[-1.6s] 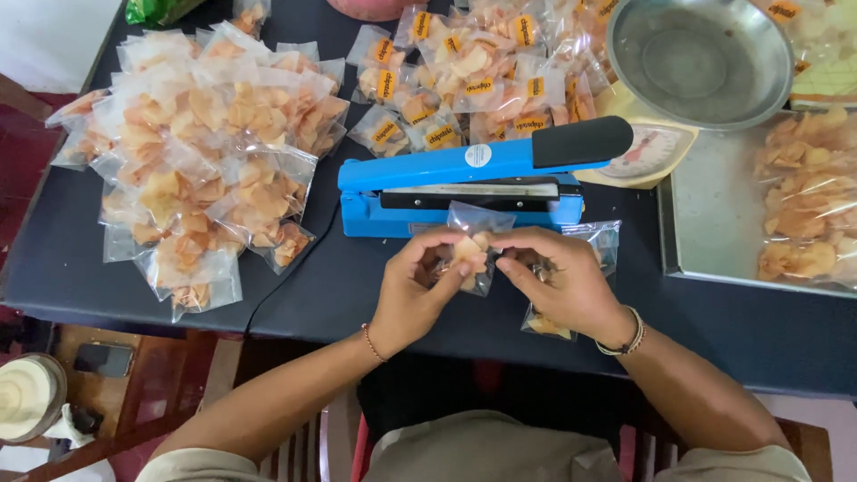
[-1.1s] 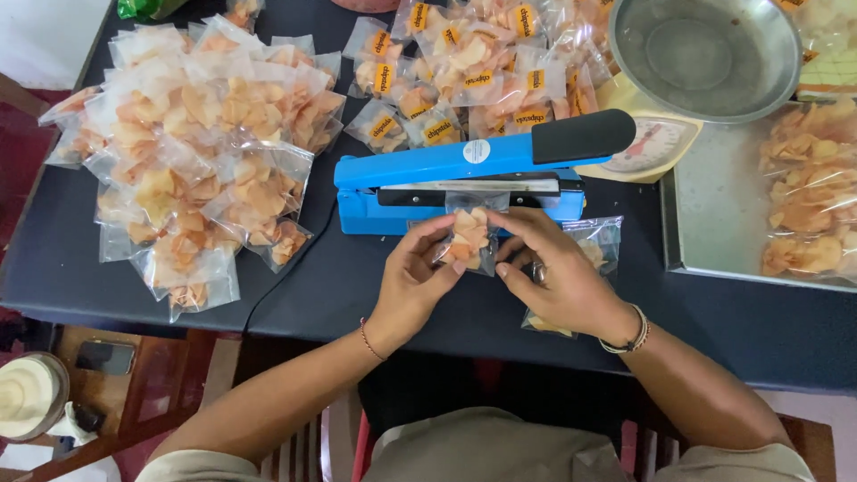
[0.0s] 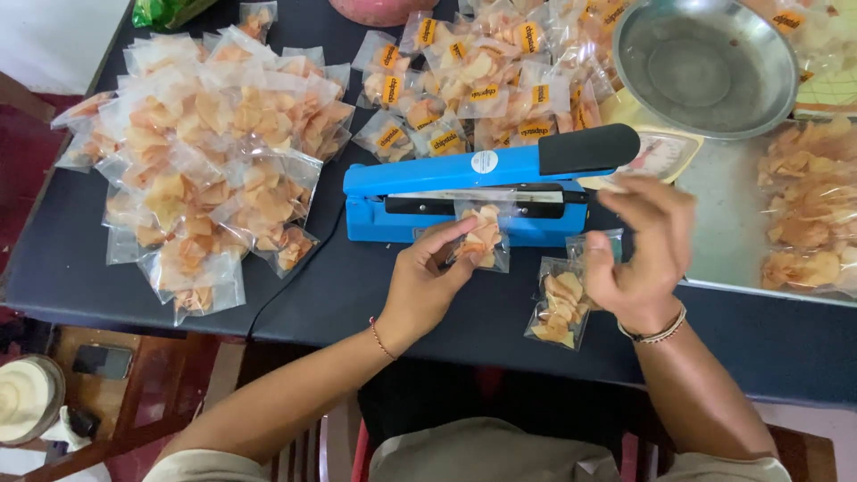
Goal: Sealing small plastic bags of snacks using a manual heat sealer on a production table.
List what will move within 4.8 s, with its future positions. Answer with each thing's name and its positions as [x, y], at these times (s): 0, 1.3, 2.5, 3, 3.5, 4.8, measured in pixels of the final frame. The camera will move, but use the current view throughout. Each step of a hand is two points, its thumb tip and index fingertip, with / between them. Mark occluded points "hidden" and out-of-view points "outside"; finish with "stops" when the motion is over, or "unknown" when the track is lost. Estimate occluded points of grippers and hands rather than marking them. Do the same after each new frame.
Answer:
left hand: [476, 255]/[472, 220] [479, 249]/[478, 217] [475, 252]/[472, 217] [475, 255]/[473, 216] [470, 258]/[473, 218] [466, 248]/[485, 243]
right hand: [591, 231]/[599, 192] [611, 190]/[608, 184] [589, 199]/[596, 190] [589, 184]/[601, 189] [593, 177]/[563, 156] [593, 181]/[562, 164]

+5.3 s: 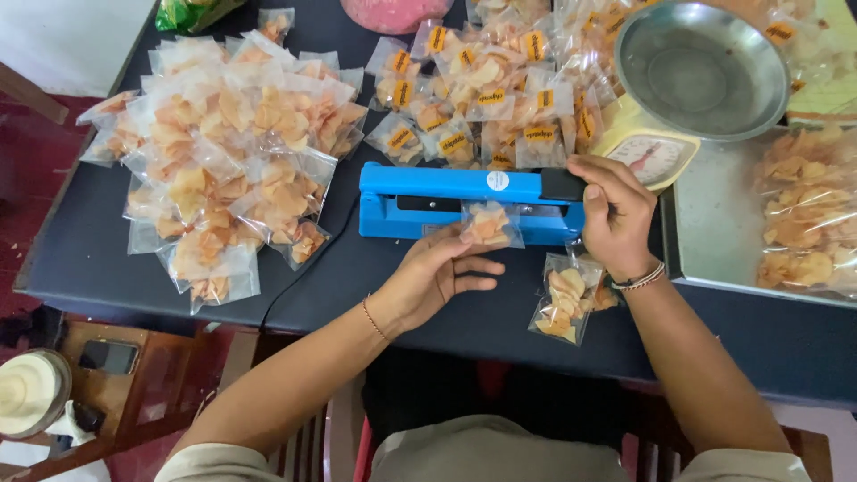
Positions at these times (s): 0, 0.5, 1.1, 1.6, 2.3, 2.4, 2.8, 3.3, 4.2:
blue heat sealer with black handle: [478, 197] [477, 197] [479, 191] [479, 180] stops
left hand: [469, 234]/[489, 230] [471, 236]/[486, 218] [476, 246]/[478, 220] [477, 252]/[465, 215] [474, 248]/[463, 210] [476, 249]/[463, 209] [477, 251]/[466, 210] [484, 262]/[462, 203] [489, 256]/[482, 209]
right hand: [593, 178]/[566, 163] [592, 178]/[568, 161] [618, 197]/[603, 159] [610, 205]/[644, 159] [508, 284]/[515, 227] [508, 281]/[510, 223] [509, 276]/[502, 226] [514, 264]/[502, 221] [597, 238]/[585, 219]

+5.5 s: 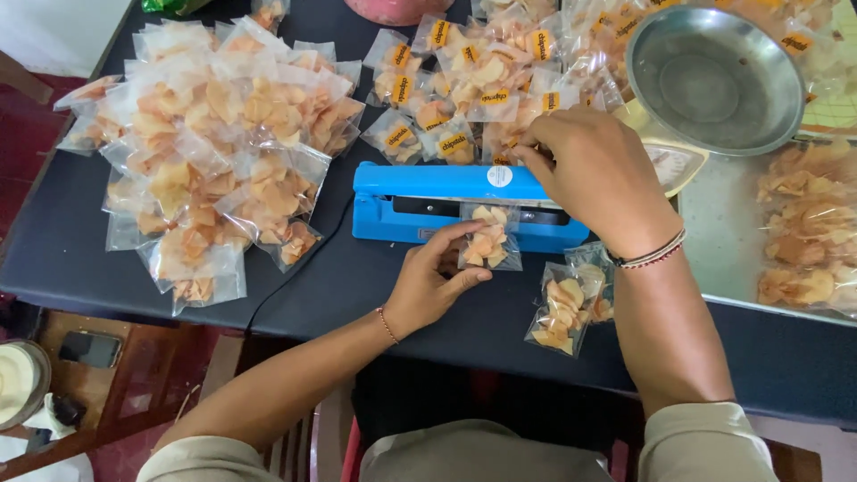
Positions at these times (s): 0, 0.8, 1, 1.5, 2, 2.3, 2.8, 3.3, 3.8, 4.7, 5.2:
left hand: [488, 274]/[482, 226] [488, 276]/[481, 227] [485, 275]/[477, 223] [491, 277]/[488, 230] [500, 300]/[503, 243] [489, 295]/[502, 245] [489, 293]/[501, 238] [485, 281]/[498, 235] [474, 270]/[485, 238] [463, 264]/[460, 239] [456, 254]/[472, 232]
right hand: [521, 149]/[533, 156] [530, 157]/[487, 145] [530, 161]/[492, 157] [499, 150]/[502, 170] [485, 156]/[510, 178] [488, 161]/[512, 177] [487, 152]/[512, 174] [492, 155]/[538, 205] [493, 158]/[540, 196] [494, 151]/[514, 165] [553, 125]/[559, 108]

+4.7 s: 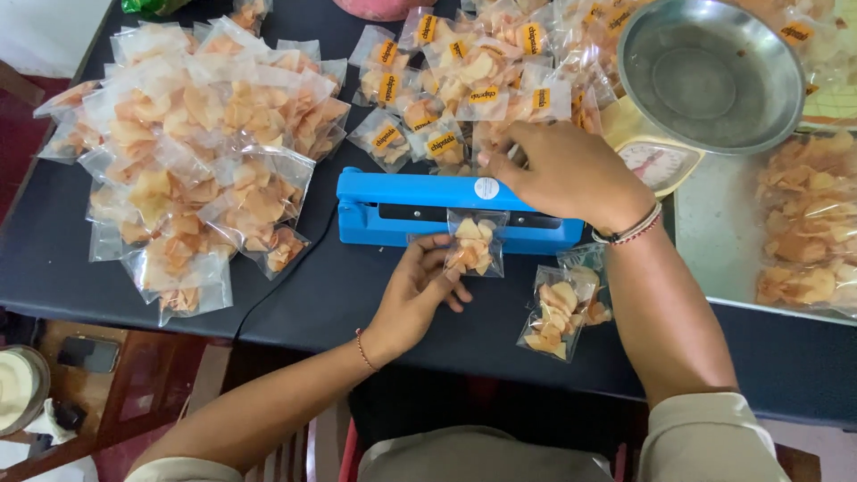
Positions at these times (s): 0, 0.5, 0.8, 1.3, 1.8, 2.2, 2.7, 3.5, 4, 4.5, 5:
left hand: [453, 270]/[451, 242] [444, 261]/[462, 236] [438, 258]/[456, 226] [448, 267]/[460, 221] [439, 264]/[448, 214] [439, 268]/[448, 219] [426, 261]/[442, 234] [427, 254]/[463, 238] [430, 255]/[473, 236] [431, 261]/[476, 242] [437, 262]/[478, 237]
right hand: [481, 155]/[503, 168] [539, 129]/[546, 110] [532, 137]/[541, 112] [530, 147]/[534, 112] [527, 151]/[532, 108] [525, 151]/[532, 109] [534, 160]/[541, 119] [523, 250]/[517, 226] [526, 246]/[520, 219] [521, 253]/[509, 220] [526, 259]/[511, 223]

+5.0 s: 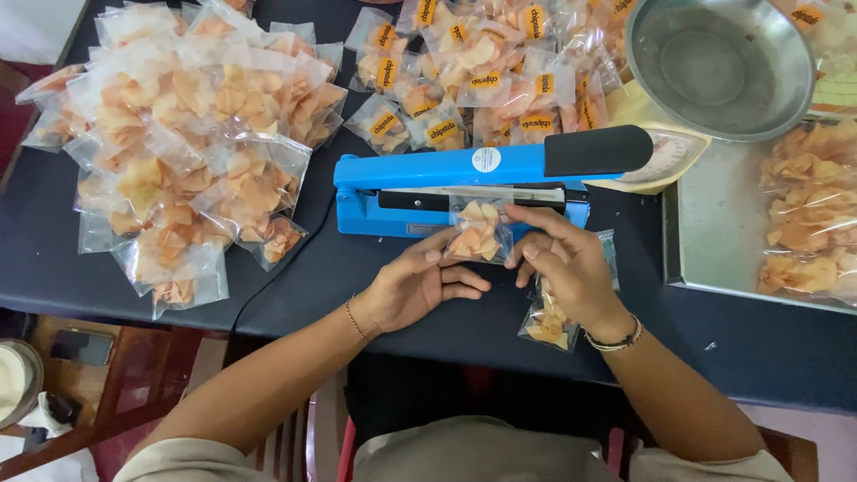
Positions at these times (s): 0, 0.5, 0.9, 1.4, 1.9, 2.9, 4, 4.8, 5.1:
small clear bag of chips: [478, 229] [480, 226] [479, 224] [479, 225] [479, 226] [469, 229] [461, 233] [453, 234] [465, 243]
left hand: [436, 254]/[477, 227] [438, 256]/[475, 224] [441, 256]/[474, 225] [439, 258]/[474, 227] [434, 256]/[475, 227] [449, 250]/[478, 226] [443, 239]/[470, 235] [433, 236]/[462, 236] [449, 253]/[473, 246]
right hand: [526, 250]/[511, 214] [518, 263]/[509, 210] [510, 279]/[505, 219] [507, 283]/[502, 221] [503, 283]/[499, 224] [494, 307]/[485, 245] [493, 322]/[475, 257] [496, 290]/[484, 241] [501, 280]/[491, 242]

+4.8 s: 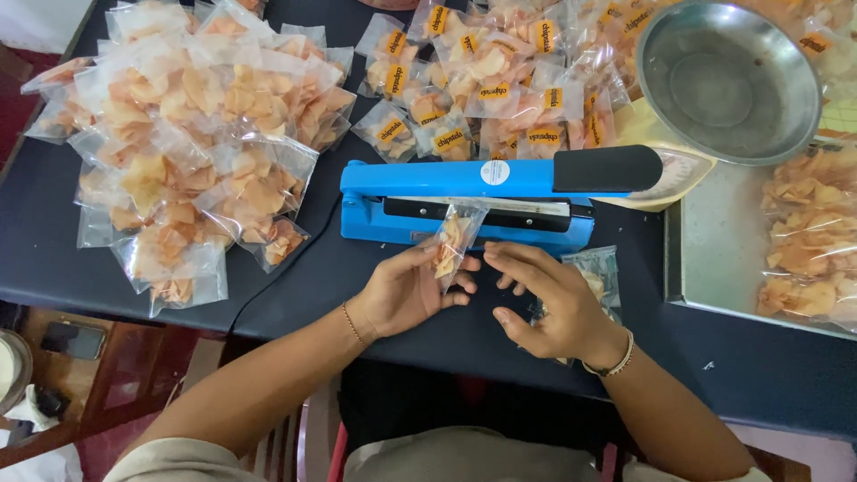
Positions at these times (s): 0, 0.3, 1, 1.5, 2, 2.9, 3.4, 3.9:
small clear bag of chips: [455, 245] [467, 255] [493, 276] [492, 270] [485, 247] stops
left hand: [435, 246]/[464, 247] [451, 264]/[475, 258] [446, 276]/[487, 254] [485, 315]/[498, 289] [475, 281]/[488, 268] [480, 289]/[496, 265] [473, 280]/[492, 267] [476, 283]/[494, 269]
right hand: [497, 303]/[486, 254] [502, 293]/[493, 255] [534, 262]/[534, 257] [535, 243]/[536, 220] [599, 240]/[603, 217] [575, 241]/[626, 181] [572, 228]/[614, 176] [577, 230]/[607, 183]

